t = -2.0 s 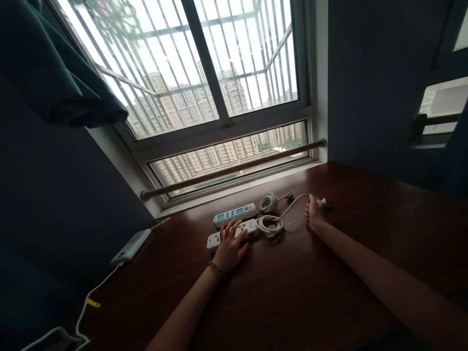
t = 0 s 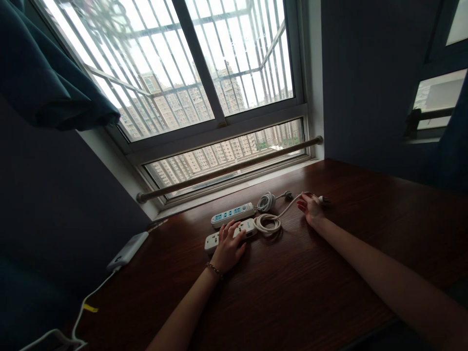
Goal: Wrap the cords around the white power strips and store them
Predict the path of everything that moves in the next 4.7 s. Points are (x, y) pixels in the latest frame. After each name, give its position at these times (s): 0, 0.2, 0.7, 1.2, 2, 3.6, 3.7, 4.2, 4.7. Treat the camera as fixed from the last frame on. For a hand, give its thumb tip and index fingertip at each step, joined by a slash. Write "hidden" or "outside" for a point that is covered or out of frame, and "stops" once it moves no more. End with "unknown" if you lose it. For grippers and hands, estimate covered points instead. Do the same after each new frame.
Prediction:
white power strip with cream cord: (238, 231) (238, 231) (238, 231) (240, 230) (233, 234) (235, 233) (235, 233) (227, 236) (231, 234)
left hand: (242, 242)/(247, 231) (243, 243)/(248, 232) (243, 243)/(247, 232) (245, 233)/(248, 223) (264, 217)/(264, 211) (297, 246)/(303, 222) (305, 250)/(315, 233) (268, 217)/(269, 217) (264, 225)/(257, 215)
right hand: (302, 193)/(303, 195) (300, 193)/(303, 194) (296, 191)/(300, 191) (280, 213)/(283, 207) (274, 226)/(275, 222) (276, 225)/(276, 213) (281, 227)/(279, 218) (275, 218)/(274, 209) (276, 221)/(273, 208)

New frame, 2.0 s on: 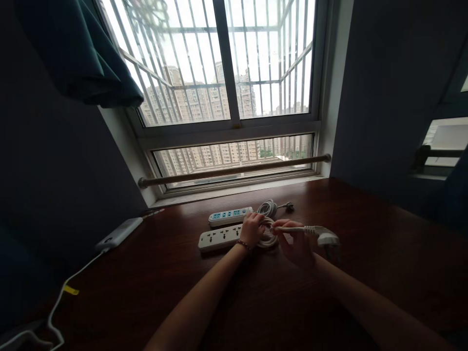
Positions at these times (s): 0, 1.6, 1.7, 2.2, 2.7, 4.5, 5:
white power strip with cream cord: (230, 236) (234, 235) (234, 235) (225, 236) (229, 235) (240, 236) (239, 236)
left hand: (264, 225)/(266, 218) (299, 259)/(309, 235) (308, 265)/(320, 249) (272, 224)/(273, 224) (265, 232)/(259, 221) unknown
right hand: (278, 234)/(280, 231) (279, 234)/(279, 222) (284, 237)/(282, 228) (278, 227)/(278, 218) (279, 230)/(277, 216) (276, 227)/(272, 227) (276, 229)/(272, 226)

